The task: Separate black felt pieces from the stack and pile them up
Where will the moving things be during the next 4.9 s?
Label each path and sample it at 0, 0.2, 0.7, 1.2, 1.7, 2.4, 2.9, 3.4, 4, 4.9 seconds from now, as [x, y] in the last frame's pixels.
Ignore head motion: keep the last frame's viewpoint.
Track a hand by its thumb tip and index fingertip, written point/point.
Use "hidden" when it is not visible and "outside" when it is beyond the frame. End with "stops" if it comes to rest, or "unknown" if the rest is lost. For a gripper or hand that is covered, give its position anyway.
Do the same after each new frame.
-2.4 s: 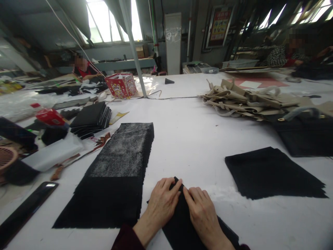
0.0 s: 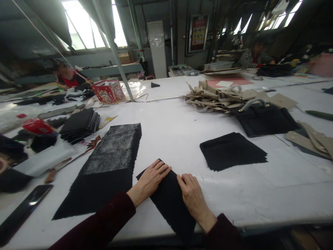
black felt piece: [171, 197] [172, 199] [174, 200] [179, 201] [184, 198] [191, 198] [196, 195] [196, 193] [184, 196] [219, 180]
left hand: [161, 176]/[173, 169] [162, 178]/[175, 171] [166, 180]/[179, 174] [170, 183]/[184, 178] [174, 187]/[189, 183] [177, 191]/[193, 186] [179, 194]/[198, 189] [178, 194]/[199, 190] [161, 182]/[177, 174] [187, 173]/[189, 173]
right hand: [182, 183]/[176, 177] [184, 185]/[178, 177] [188, 188]/[182, 181] [192, 192]/[186, 183] [194, 195]/[189, 186] [200, 200]/[195, 191] [205, 202]/[199, 191] [208, 207]/[201, 194] [204, 205]/[197, 193] [223, 183]/[215, 171]

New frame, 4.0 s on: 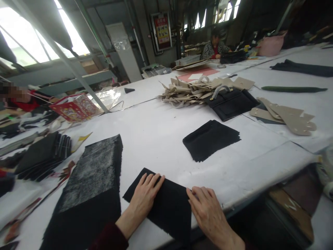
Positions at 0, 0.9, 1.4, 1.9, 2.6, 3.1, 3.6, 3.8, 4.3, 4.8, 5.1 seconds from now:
black felt piece: [162, 203] [191, 181] [210, 139] stops
black felt piece: [83, 224] [83, 224] [83, 224] [83, 224] [86, 225] [122, 211] [159, 196] [164, 196] [161, 197] stops
left hand: [150, 190]/[165, 177] [173, 173]/[175, 172] [179, 143]/[178, 141] [100, 205]/[102, 206] [70, 213]/[75, 212] unknown
right hand: [193, 200]/[185, 190] [208, 172]/[199, 162] [214, 121]/[211, 116] [173, 156]/[170, 152] [113, 199]/[103, 205] [114, 198]/[104, 201] unknown

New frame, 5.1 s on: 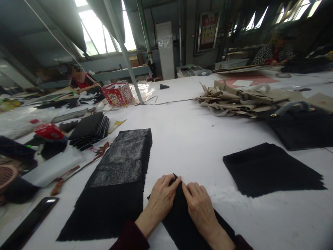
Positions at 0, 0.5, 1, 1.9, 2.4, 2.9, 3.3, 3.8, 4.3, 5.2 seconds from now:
black felt piece: [186, 222] [186, 221] [186, 221] [173, 200] [172, 194] [180, 207] [191, 227] [190, 224] stops
left hand: [172, 188]/[182, 177] [172, 188]/[181, 175] [172, 188]/[183, 181] [171, 187]/[173, 174] [168, 205]/[176, 197] [175, 192]/[180, 183] [175, 192]/[187, 184] [177, 194]/[192, 186] [182, 198]/[197, 192] [191, 206]/[211, 204]

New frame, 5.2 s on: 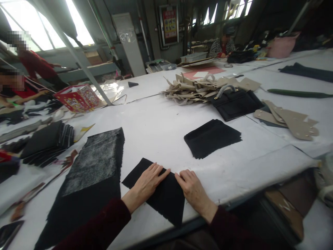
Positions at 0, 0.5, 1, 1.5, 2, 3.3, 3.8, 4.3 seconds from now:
black felt piece: [158, 190] [164, 188] [166, 185] [165, 185] [159, 188] [200, 166] [212, 137] [191, 140]
left hand: [158, 177]/[172, 171] [161, 180]/[177, 173] [164, 182]/[180, 174] [166, 184]/[182, 176] [145, 177]/[160, 166] [185, 158]/[185, 161] [181, 139]/[178, 136] [104, 189]/[106, 189]
right hand: [180, 180]/[174, 175] [184, 183]/[179, 176] [186, 184]/[182, 178] [193, 183]/[186, 177] [184, 187]/[181, 176] [210, 162]/[204, 154] [214, 122]/[212, 121] [164, 159]/[164, 156]

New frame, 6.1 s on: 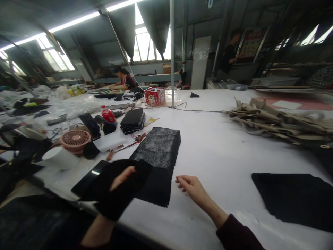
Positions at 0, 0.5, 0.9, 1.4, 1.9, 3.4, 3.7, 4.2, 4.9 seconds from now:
black felt piece: [117, 186] [212, 225] [204, 221] [202, 220] [201, 219] [202, 219] [205, 221] [205, 225] [206, 228]
left hand: [157, 180]/[159, 180] [200, 197]/[203, 195] [196, 190]/[199, 189] [193, 186]/[202, 179] [191, 185]/[201, 179] [194, 184]/[201, 179] [193, 185]/[201, 179] [195, 190]/[204, 183] [199, 195]/[209, 189]
right hand: [179, 178]/[175, 182] [209, 192]/[207, 192] [206, 188]/[201, 183] [205, 190]/[200, 182] [204, 191]/[199, 183] [204, 189]/[199, 183] [207, 193]/[201, 184] [212, 199]/[206, 190] [218, 207]/[210, 196]

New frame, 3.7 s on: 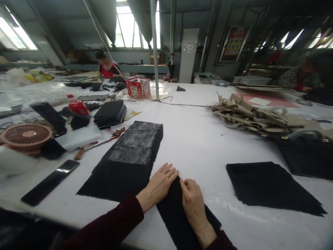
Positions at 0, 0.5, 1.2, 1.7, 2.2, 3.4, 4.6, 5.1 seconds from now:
black felt piece: [181, 214] [182, 219] [184, 222] [185, 224] [186, 225] [189, 225] [190, 222] [192, 220]
left hand: [171, 181]/[180, 173] [172, 185]/[182, 177] [176, 190]/[186, 183] [178, 192]/[189, 187] [182, 198]/[193, 191] [187, 205]/[203, 204] [190, 211]/[211, 213] [188, 210]/[213, 216]
right hand: [184, 187]/[179, 179] [189, 193]/[183, 184] [193, 200]/[187, 190] [196, 204]/[191, 194] [200, 209]/[194, 198] [213, 224]/[207, 210] [222, 233]/[215, 218] [228, 238]/[219, 221]

